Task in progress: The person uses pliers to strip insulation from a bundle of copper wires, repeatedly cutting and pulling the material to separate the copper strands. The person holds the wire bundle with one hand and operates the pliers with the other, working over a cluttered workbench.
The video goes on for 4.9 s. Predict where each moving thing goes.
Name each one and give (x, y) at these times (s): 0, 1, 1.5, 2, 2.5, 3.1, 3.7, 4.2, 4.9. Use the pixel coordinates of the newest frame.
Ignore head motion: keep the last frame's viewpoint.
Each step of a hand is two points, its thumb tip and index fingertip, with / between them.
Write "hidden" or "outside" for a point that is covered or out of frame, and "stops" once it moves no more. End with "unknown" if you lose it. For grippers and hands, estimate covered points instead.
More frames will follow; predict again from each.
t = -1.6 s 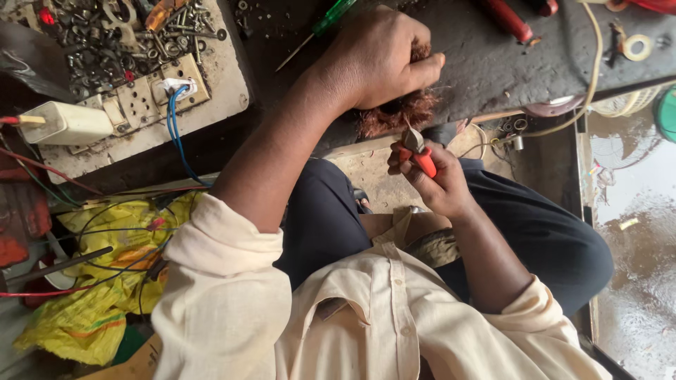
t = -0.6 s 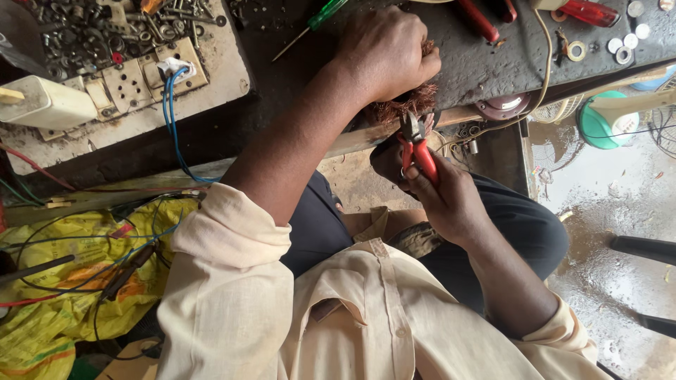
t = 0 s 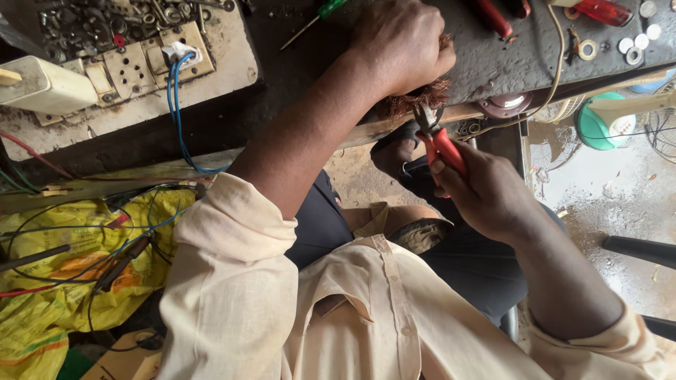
red-handled cutting pliers: (437, 141) (413, 148) (410, 143) (416, 144) (430, 156) (427, 151) (431, 145) (426, 144) (418, 137)
right hand: (437, 168)/(438, 164) (398, 169)/(398, 153) (392, 151)/(393, 142) (404, 156)/(396, 142) (426, 174)/(413, 156) (420, 174)/(417, 163) (426, 168)/(426, 157) (410, 166)/(407, 161) (401, 145)/(403, 129)

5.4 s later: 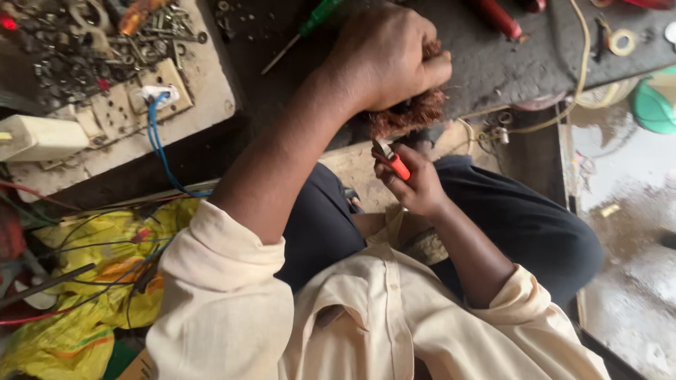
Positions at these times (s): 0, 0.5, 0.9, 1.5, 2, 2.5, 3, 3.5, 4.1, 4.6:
red-handled cutting pliers: (392, 160) (426, 196) (424, 178) (428, 172) (430, 175) (421, 168) (419, 164) (411, 146) (406, 148) (402, 153)
copper wire bundle on motor core: (409, 98) (410, 101) (419, 107) (421, 110) (427, 107) (422, 107) (415, 103) (407, 88) (404, 87) (393, 94)
left hand: (446, 57)/(412, 65) (440, 52)/(412, 57) (451, 65)/(425, 61) (454, 65)/(427, 62) (459, 62)/(436, 59) (457, 61)/(437, 59) (453, 62)/(434, 66) (463, 50)/(443, 46) (448, 51)/(417, 60) (451, 54)/(428, 64)
right hand: (384, 173)/(380, 159) (416, 220)/(414, 208) (415, 203)/(415, 186) (425, 199)/(421, 178) (421, 202)/(426, 183) (404, 189)/(398, 182) (403, 175)/(397, 158) (400, 159)/(391, 145) (398, 162)/(390, 147) (390, 150)/(389, 136)

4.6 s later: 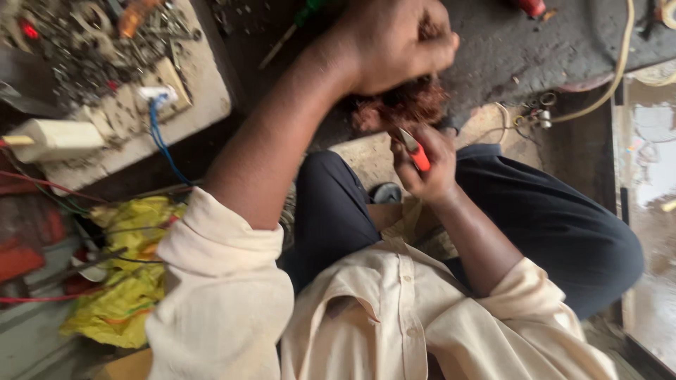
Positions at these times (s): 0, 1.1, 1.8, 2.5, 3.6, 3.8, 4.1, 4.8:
red-handled cutting pliers: (415, 151) (435, 162) (457, 215) (400, 116) (470, 60) (473, 61) (465, 62) (521, 114)
copper wire bundle on motor core: (399, 93) (412, 82) (422, 89) (392, 82) (404, 78) (405, 75) (407, 81) (397, 73)
left hand: (460, 49)/(436, 59) (473, 56)/(438, 45) (442, 47)/(433, 36) (402, 140)/(398, 99) (404, 125)/(401, 100) (401, 113)/(398, 103) (388, 104)/(394, 102) (392, 116)/(383, 91)
right hand: (402, 147)/(401, 133) (419, 193)/(407, 161) (433, 209)/(446, 198) (407, 130)/(408, 87) (428, 99)/(443, 53) (427, 105)/(444, 56) (424, 108)/(439, 60) (476, 135)/(501, 93)

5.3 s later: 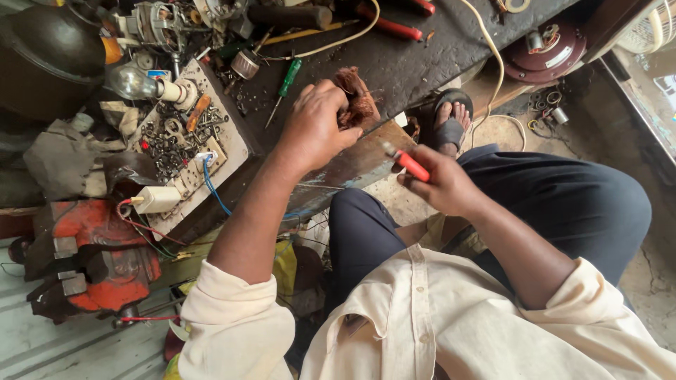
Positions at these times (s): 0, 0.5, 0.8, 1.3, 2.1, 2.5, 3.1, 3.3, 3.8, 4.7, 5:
red-handled cutting pliers: (408, 163) (381, 199) (376, 209) (378, 208) (369, 218) (368, 226) (368, 227) (370, 225) (372, 225) (377, 206) (395, 192)
copper wire bundle on motor core: (350, 100) (349, 101) (350, 100) (352, 102) (346, 105) (339, 104) (334, 107) (330, 110) (330, 110) (336, 107) (347, 97)
left hand: (357, 133)/(340, 110) (357, 135)/(343, 108) (358, 134)/(342, 108) (358, 134)/(344, 101) (350, 141)/(351, 98) (343, 140)/(343, 99) (340, 143)/(339, 103) (340, 149)/(320, 113) (340, 152)/(321, 134) (335, 142)/(312, 117) (342, 131)/(337, 114)
right hand: (404, 183)/(399, 163) (389, 217)/(381, 198) (389, 227)/(380, 209) (387, 228)/(383, 212) (382, 234)/(375, 216) (382, 240)/(377, 227) (383, 241)/(378, 228) (384, 240)/(379, 226) (386, 239)/(380, 225) (389, 229)/(377, 209) (404, 219)/(390, 199)

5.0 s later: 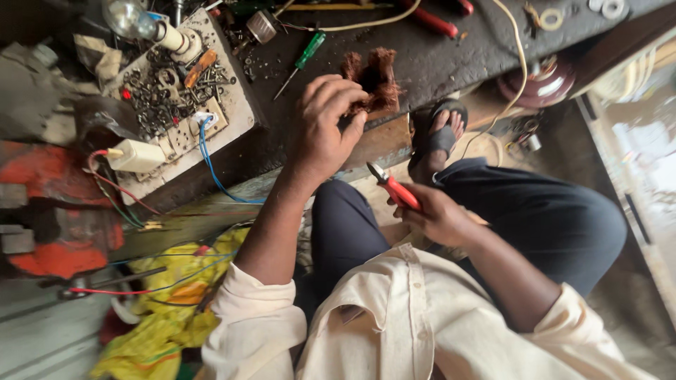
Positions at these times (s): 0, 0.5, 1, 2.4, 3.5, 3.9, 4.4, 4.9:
red-handled cutting pliers: (394, 188) (404, 171) (397, 148) (419, 135) (409, 141) (410, 139) (414, 153) (419, 164)
copper wire bundle on motor core: (371, 82) (374, 87) (374, 89) (376, 86) (396, 98) (397, 97) (400, 94) (410, 105)
left hand: (362, 115)/(362, 96) (367, 120)/(362, 106) (372, 125)/(365, 113) (381, 130)/(370, 117) (423, 81)/(383, 82) (420, 73)/(382, 81) (419, 66)/(382, 83) (425, 77)/(387, 81)
right hand: (399, 215)/(387, 194) (404, 197)/(403, 172) (394, 175)/(394, 151) (424, 157)/(421, 145) (393, 160)/(394, 157) (389, 154)/(391, 150) (404, 179)/(402, 163) (416, 188)/(416, 174)

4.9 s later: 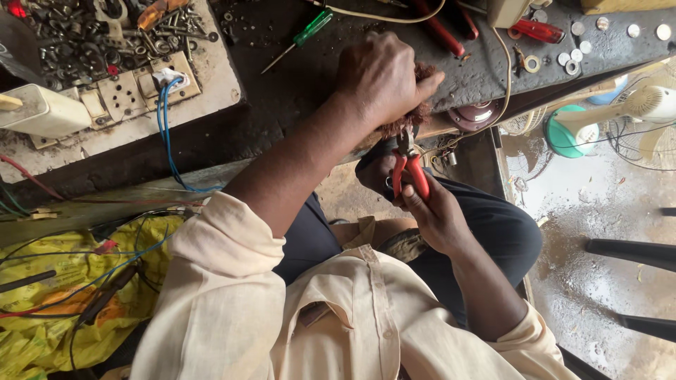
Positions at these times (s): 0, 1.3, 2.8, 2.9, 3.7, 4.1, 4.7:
red-handled cutting pliers: (408, 164) (415, 164) (399, 144) (399, 144) (399, 144) (394, 147) (397, 156)
copper wire bundle on motor core: (408, 101) (409, 108) (392, 89) (392, 89) (392, 86) (386, 93) (388, 99)
left hand: (439, 77)/(394, 70) (442, 83)/(398, 65) (421, 57)/(387, 65) (420, 57)/(388, 66) (421, 56)/(387, 63) (414, 59)/(378, 72) (413, 62)/(388, 75)
right hand: (406, 189)/(400, 173) (413, 187)/(411, 171) (384, 154)/(383, 139) (384, 154)/(383, 137) (386, 166)/(384, 147) (388, 167)/(386, 152) (382, 159)/(381, 146)

